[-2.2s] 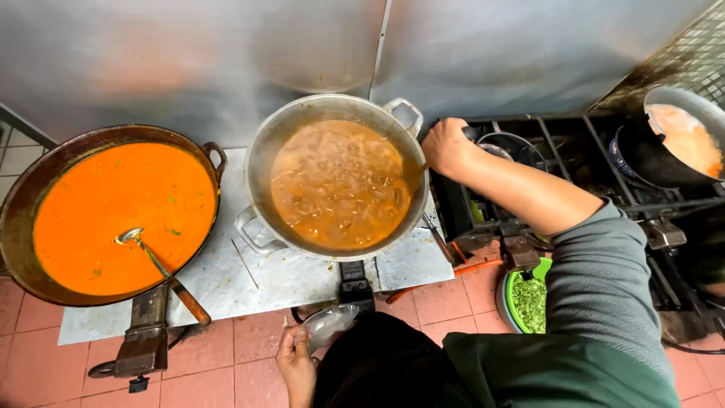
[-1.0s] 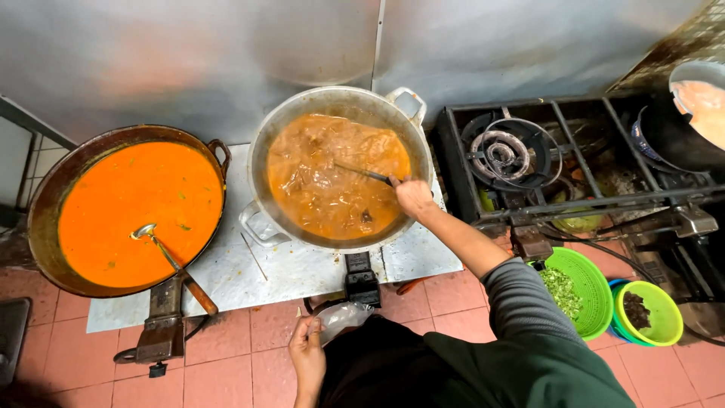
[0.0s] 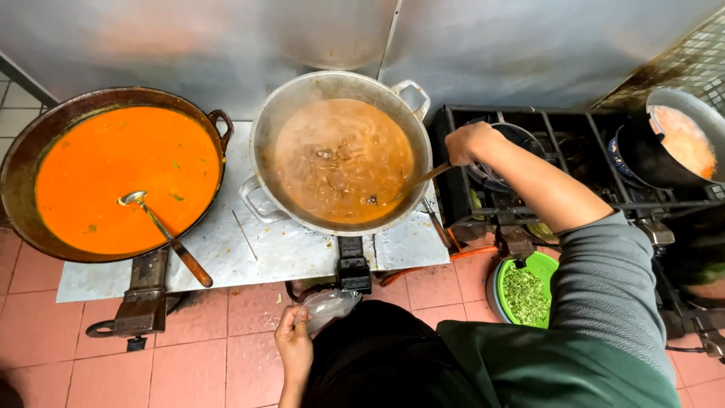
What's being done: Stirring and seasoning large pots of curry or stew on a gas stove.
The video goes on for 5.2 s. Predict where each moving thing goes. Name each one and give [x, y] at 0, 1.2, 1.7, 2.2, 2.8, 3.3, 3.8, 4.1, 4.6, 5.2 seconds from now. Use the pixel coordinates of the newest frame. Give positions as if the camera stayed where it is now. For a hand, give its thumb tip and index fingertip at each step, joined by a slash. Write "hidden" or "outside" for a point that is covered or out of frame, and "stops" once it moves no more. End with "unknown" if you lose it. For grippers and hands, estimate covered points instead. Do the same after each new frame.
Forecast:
long metal spatula with dark handle: [428, 176] [394, 183] [401, 182] [398, 194] [415, 198] hidden hidden hidden hidden hidden
small clear plastic bag of white powder: [330, 307] [317, 312] [320, 319] [320, 341] [447, 325] outside outside outside outside outside
left hand: [303, 309]/[309, 313] [292, 313]/[297, 319] [291, 317]/[296, 323] [297, 335]/[301, 343] [466, 319]/[464, 323] unknown
right hand: [459, 157]/[465, 157] [413, 207]/[414, 197] [450, 214]/[437, 196] [436, 231]/[431, 210] [492, 368]/[508, 315] outside outside outside outside outside

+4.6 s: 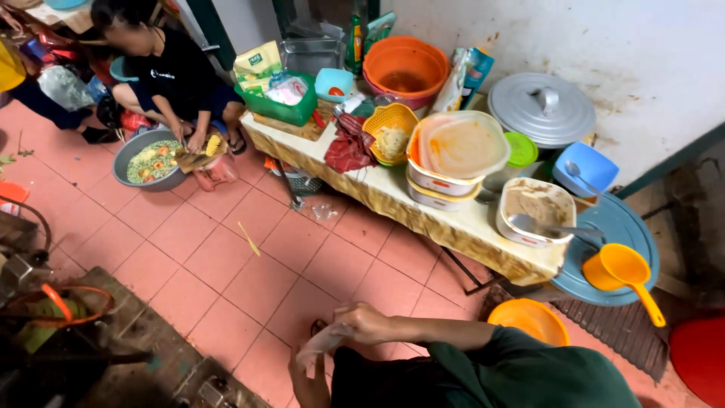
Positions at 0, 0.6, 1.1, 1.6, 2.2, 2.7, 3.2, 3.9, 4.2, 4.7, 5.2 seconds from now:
small clear plastic bag of white powder: [325, 341] [336, 192] [366, 111] [370, 174] [370, 174] hidden hidden hidden hidden hidden hidden
teal sweet soy sauce pouch: [476, 73] [476, 73] [476, 73] [476, 73] [538, 114] [585, 64] [589, 49] [457, 260] [501, 331] outside hidden
left hand: [323, 350]/[309, 339] [318, 164]/[320, 160] [338, 116]/[339, 113] [358, 193]/[363, 193] [413, 190]/[416, 191] [421, 185]/[426, 187] [426, 199]/[433, 203] [414, 310]/[452, 347] [444, 358]/[476, 405] outside outside
right hand: [341, 329]/[337, 331] [344, 157]/[343, 165] [388, 83]/[383, 91] [457, 118]/[457, 112] [549, 134]/[558, 136] [611, 93]/[616, 90] [646, 51]/[646, 41] [463, 294]/[470, 296] [489, 354]/[495, 379] outside unknown

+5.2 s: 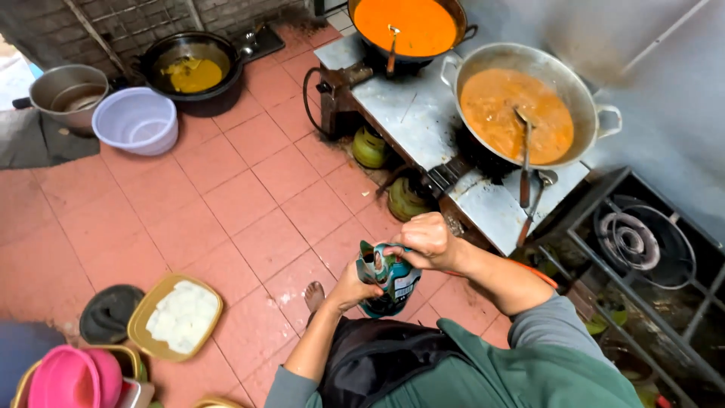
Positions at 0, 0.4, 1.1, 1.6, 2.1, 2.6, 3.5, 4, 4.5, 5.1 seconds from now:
teal sweet soy sauce pouch: [387, 279] [366, 127] [386, 45] [387, 40] [394, 38] [414, 40] [395, 22] [392, 27] [414, 18] [413, 15]
left hand: [384, 295]/[384, 246] [374, 151]/[381, 138] [393, 63]/[400, 74] [394, 46]/[399, 59] [400, 43]/[407, 56] [418, 36]/[428, 59] [396, 19]/[409, 39] [393, 25]/[406, 46] [415, 13]/[428, 34] [414, 11]/[425, 32]
right hand: [389, 252]/[394, 246] [374, 101]/[377, 100] [395, 18]/[401, 20] [402, 23]/[409, 29] [407, 19]/[414, 24] [430, 19]/[435, 24] [406, 3]/[412, 7] [400, 9]/[408, 14] outside outside/[436, 0]

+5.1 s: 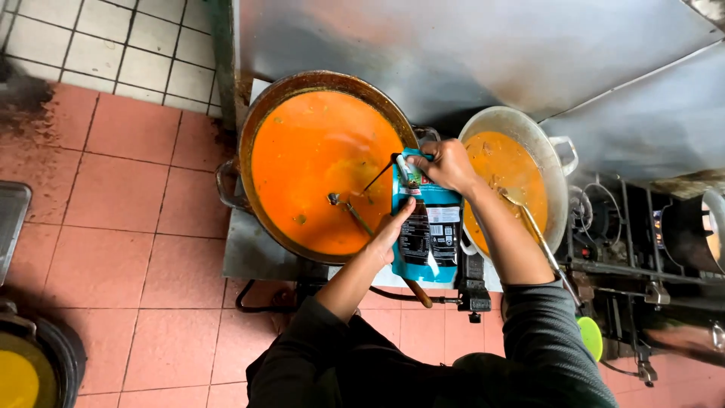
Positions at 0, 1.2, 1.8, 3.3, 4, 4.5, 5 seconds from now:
teal sweet soy sauce pouch: [427, 219] [405, 254] [406, 252] [363, 295] [374, 334] [414, 354] [364, 332]
left hand: [413, 199]/[426, 209] [394, 240]/[403, 242] [405, 244]/[407, 238] [353, 310]/[353, 303] [365, 348]/[364, 324] [386, 351]/[372, 315] [372, 379]/[356, 360]
right hand: [410, 159]/[424, 162] [393, 198]/[410, 204] [411, 195]/[424, 203] [385, 262]/[394, 273] [401, 319]/[408, 326] [446, 385]/[453, 393] [359, 332]/[367, 338]

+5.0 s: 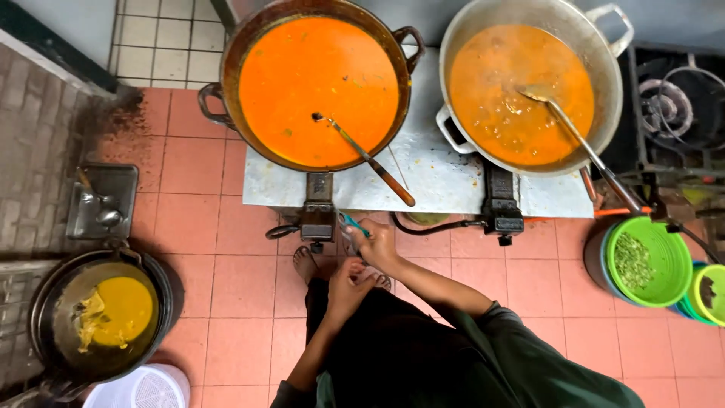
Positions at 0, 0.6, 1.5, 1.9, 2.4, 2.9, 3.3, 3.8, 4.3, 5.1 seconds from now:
metal ladle with orange wooden handle: [364, 154] [364, 154] [386, 151] [381, 155] [363, 141] [412, 101] [374, 144] [360, 127] [433, 92] [360, 147]
teal sweet soy sauce pouch: [353, 230] [247, 198] [268, 197] [266, 195] [266, 198] stops
left hand: [374, 275]/[359, 260] [268, 219]/[250, 202] [256, 201]/[256, 202] [256, 201]/[260, 201] [259, 204]/[257, 202] [261, 205]/[260, 202] stops
right hand: [348, 229]/[358, 236] [252, 198]/[262, 204] [406, 181]/[412, 174] [389, 175]/[399, 177] [376, 167]/[382, 178] [420, 137]/[435, 126] [378, 157]/[383, 165] [372, 150]/[379, 157] [450, 119]/[458, 116] [372, 167]/[380, 171]

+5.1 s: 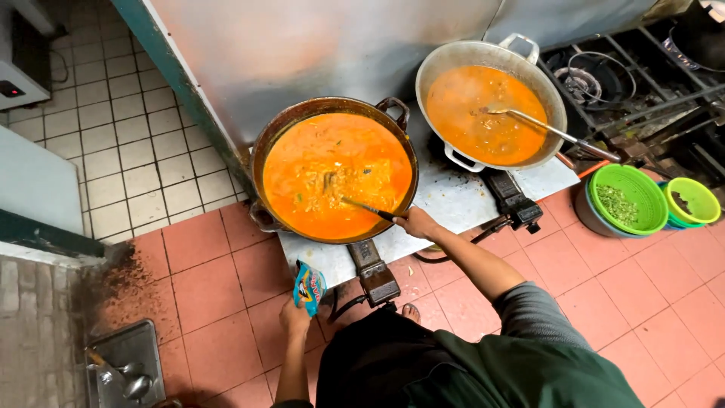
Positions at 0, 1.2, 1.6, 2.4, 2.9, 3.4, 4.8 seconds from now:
metal ladle with orange wooden handle: [372, 210] [386, 172] [358, 198] [395, 159] [435, 135] [449, 153] [411, 167]
right hand: [393, 220]/[399, 222] [399, 182]/[406, 181] [377, 205]/[380, 205] [437, 181]/[428, 166] [475, 162]/[474, 152] [493, 176]/[492, 165] [445, 181]/[447, 179]

